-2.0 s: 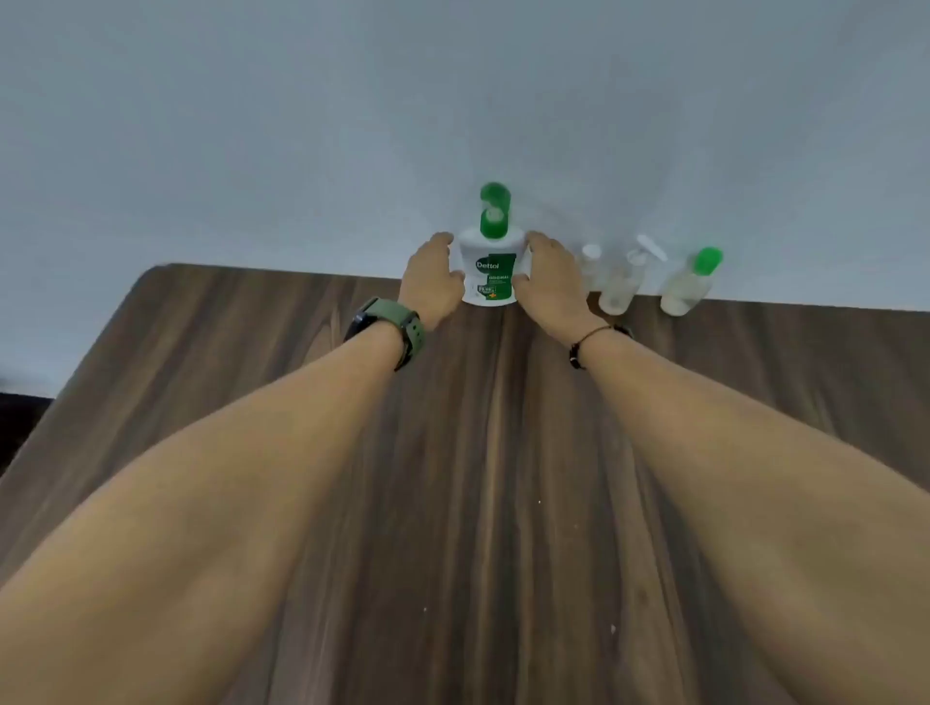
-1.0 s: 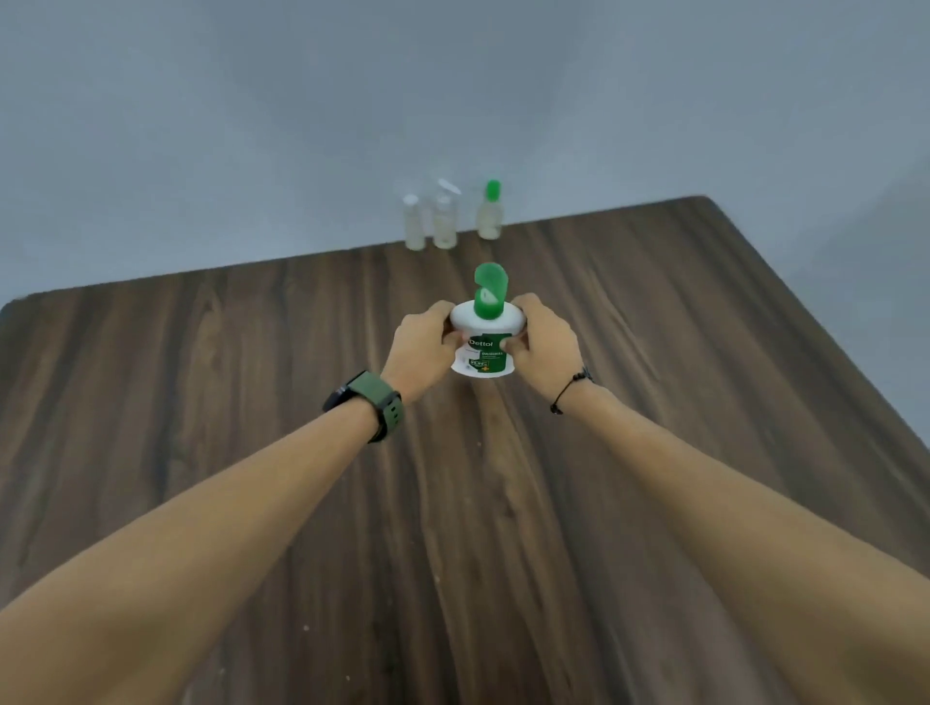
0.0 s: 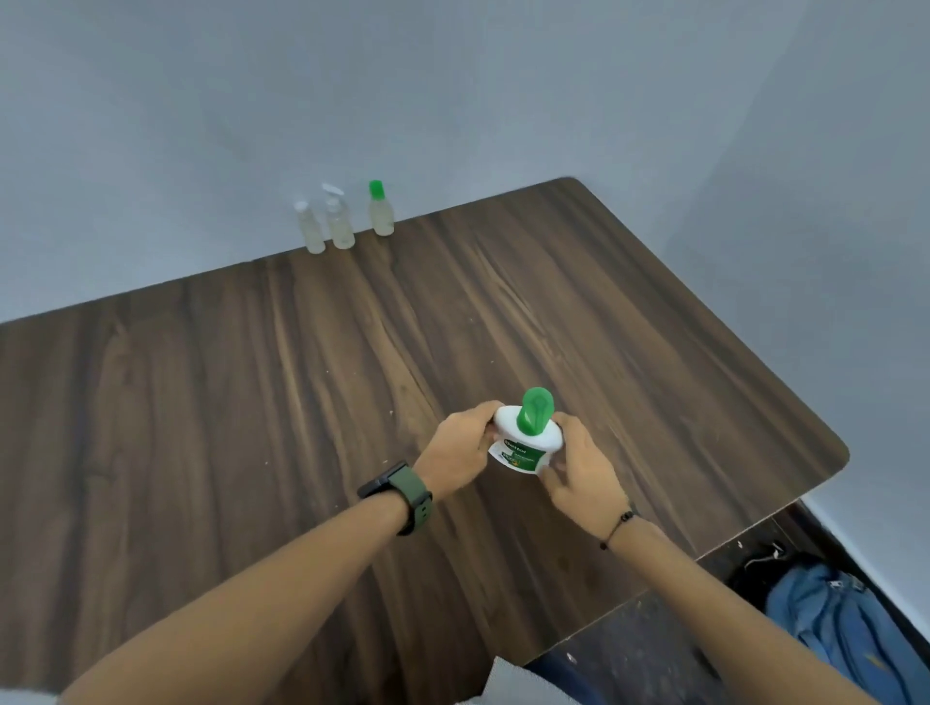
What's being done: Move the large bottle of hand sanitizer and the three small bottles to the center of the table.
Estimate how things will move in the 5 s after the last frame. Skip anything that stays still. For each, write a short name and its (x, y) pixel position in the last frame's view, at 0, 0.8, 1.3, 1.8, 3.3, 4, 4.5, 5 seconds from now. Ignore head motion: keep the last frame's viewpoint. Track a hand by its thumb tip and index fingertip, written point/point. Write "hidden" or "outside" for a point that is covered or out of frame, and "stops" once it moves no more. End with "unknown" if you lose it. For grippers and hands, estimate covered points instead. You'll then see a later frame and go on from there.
large white Dettol pump bottle: (525, 439) (490, 437) stops
small clear bottle with white screw cap: (311, 230) (311, 230) (311, 230) (293, 232) (209, 693) outside stops
small white screw cap: (302, 206) (302, 206) (302, 206) (284, 210) (189, 690) outside stops
left hand: (487, 431)/(504, 408) (260, 218)/(266, 193) (281, 234)/(272, 207) (266, 233)/(272, 221) outside/(189, 693) (9, 679)/outside (271, 267)/(268, 248) (331, 220)/(330, 194)
right hand: (548, 468)/(544, 425) (373, 231)/(364, 213) (291, 237)/(296, 219) (301, 238)/(289, 227) (253, 671)/(206, 659) (232, 500)/(204, 472) (339, 254)/(329, 233) (331, 212)/(330, 208)

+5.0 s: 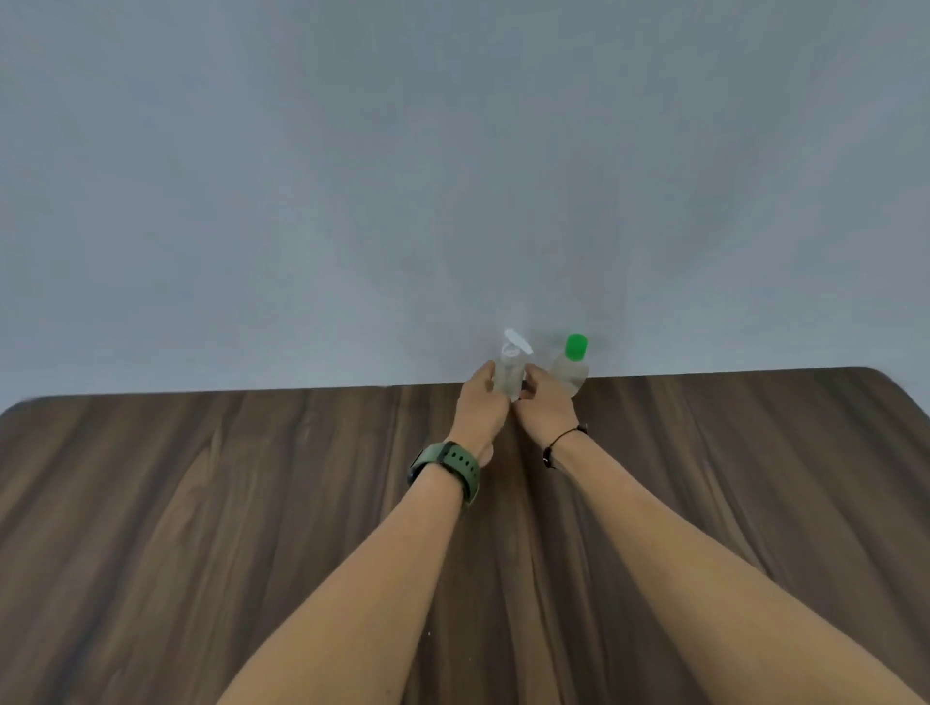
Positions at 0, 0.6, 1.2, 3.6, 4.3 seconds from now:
small clear bottle with white pump: (510, 372) (459, 406) outside hidden hidden
left hand: (506, 402)/(518, 376) (440, 442)/(438, 392) outside unknown
right hand: (510, 391)/(508, 383) (472, 432)/(470, 395) outside unknown

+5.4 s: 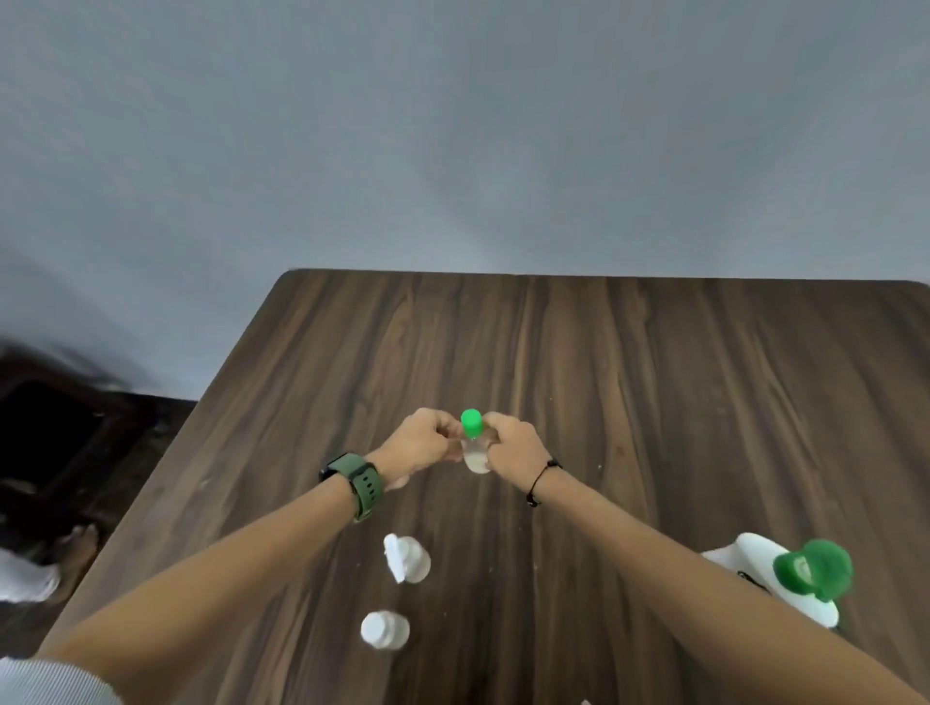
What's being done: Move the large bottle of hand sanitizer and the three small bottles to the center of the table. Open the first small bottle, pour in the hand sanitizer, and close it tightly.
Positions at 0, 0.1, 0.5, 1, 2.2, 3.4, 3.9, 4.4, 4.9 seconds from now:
small clear bottle with white screw cap: (388, 631) (388, 631) (388, 631) (388, 631) (388, 631) (388, 631) (388, 631) (420, 638) (496, 602)
small clear bottle with green cap: (475, 446) (466, 480) (449, 522) (443, 531) stops
small white screw cap: (375, 628) (375, 628) (375, 628) (375, 628) (375, 628) (375, 628) (375, 628) (404, 621) (494, 573)
left hand: (461, 452)/(468, 445) (452, 485)/(456, 480) (429, 527)/(440, 515) (408, 507)/(419, 492) (596, 300)/(592, 287) (525, 607)/(524, 573) (362, 683)/(342, 653) (411, 667)/(403, 693) (506, 632)/(504, 621)
right hand: (489, 445)/(476, 437) (482, 481)/(468, 470) (464, 527)/(448, 503) (480, 518)/(460, 479) (636, 304)/(635, 288) (559, 574)/(562, 552) (415, 650)/(406, 623) (377, 677)/(405, 652) (476, 644)/(480, 604)

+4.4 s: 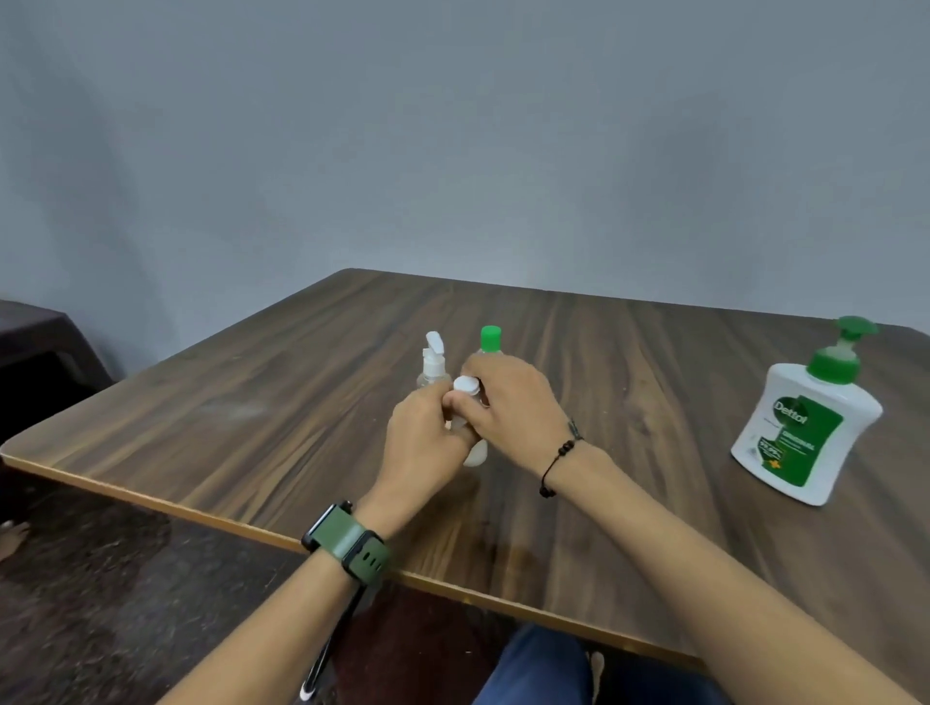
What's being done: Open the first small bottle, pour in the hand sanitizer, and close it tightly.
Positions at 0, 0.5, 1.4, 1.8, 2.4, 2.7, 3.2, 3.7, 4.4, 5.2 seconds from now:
large white Dettol pump bottle: (804, 430) (804, 430) (804, 430) (804, 430) (804, 430) (804, 430) (804, 430) (804, 430) (831, 438) (746, 434)
small clear bottle with white screw cap: (471, 432) (552, 417) (594, 389) (593, 391) (579, 383) (577, 385) (568, 375) (564, 375) (770, 388) (702, 349)
small white screw cap: (466, 385) (558, 373) (599, 341) (594, 344) (585, 330) (599, 323) (594, 430) (576, 439) (576, 439) hidden
left hand: (468, 417)/(460, 422) (567, 406)/(566, 392) (601, 368)/(611, 355) (610, 354)/(622, 354) (583, 354)/(606, 337) (580, 355)/(605, 350) (572, 348)/(596, 343) (589, 350)/(585, 345) (787, 384)/(806, 354) (724, 343)/(729, 306)
right hand: (444, 386)/(469, 386) (543, 377)/(550, 353) (607, 350)/(591, 345) (611, 352)/(622, 329) (570, 323)/(585, 331) (604, 320)/(587, 317) (595, 422)/(597, 421) (621, 352)/(613, 334) (895, 299)/(844, 322) (754, 300)/(746, 317)

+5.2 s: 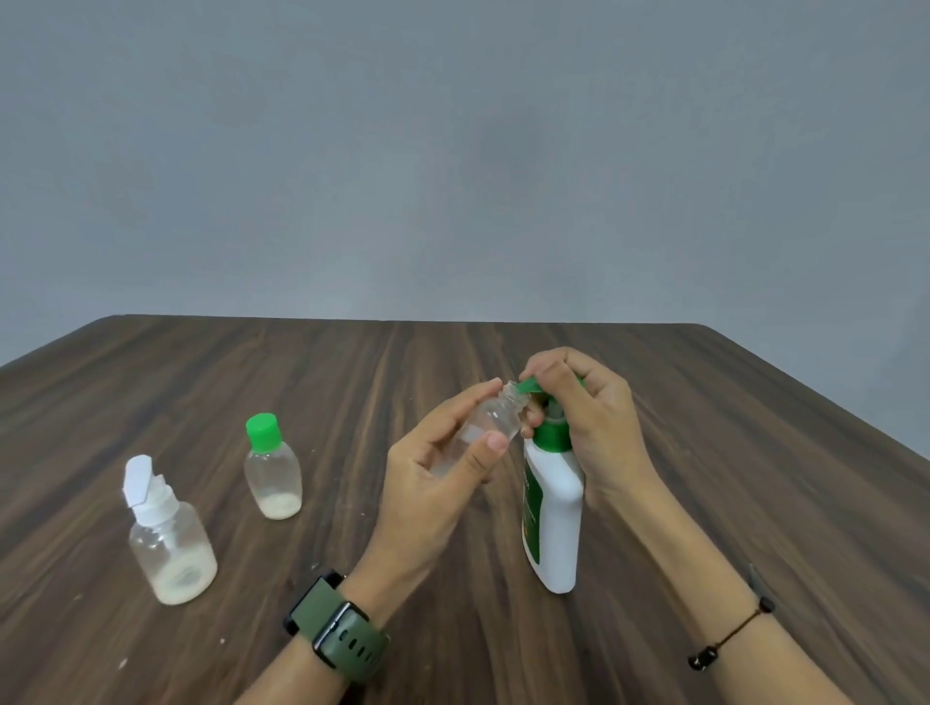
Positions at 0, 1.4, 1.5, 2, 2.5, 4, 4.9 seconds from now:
left hand: (501, 429)/(502, 378) (501, 444)/(479, 406) (509, 448)/(481, 409) (492, 439)/(472, 400) (489, 435)/(484, 398) (485, 433)/(465, 404) (492, 439)/(472, 404)
right hand: (530, 362)/(524, 384) (544, 389)/(536, 408) (544, 394)/(535, 418) (541, 377)/(528, 407) (551, 377)/(547, 414) (543, 354)/(568, 402) (544, 354)/(567, 406)

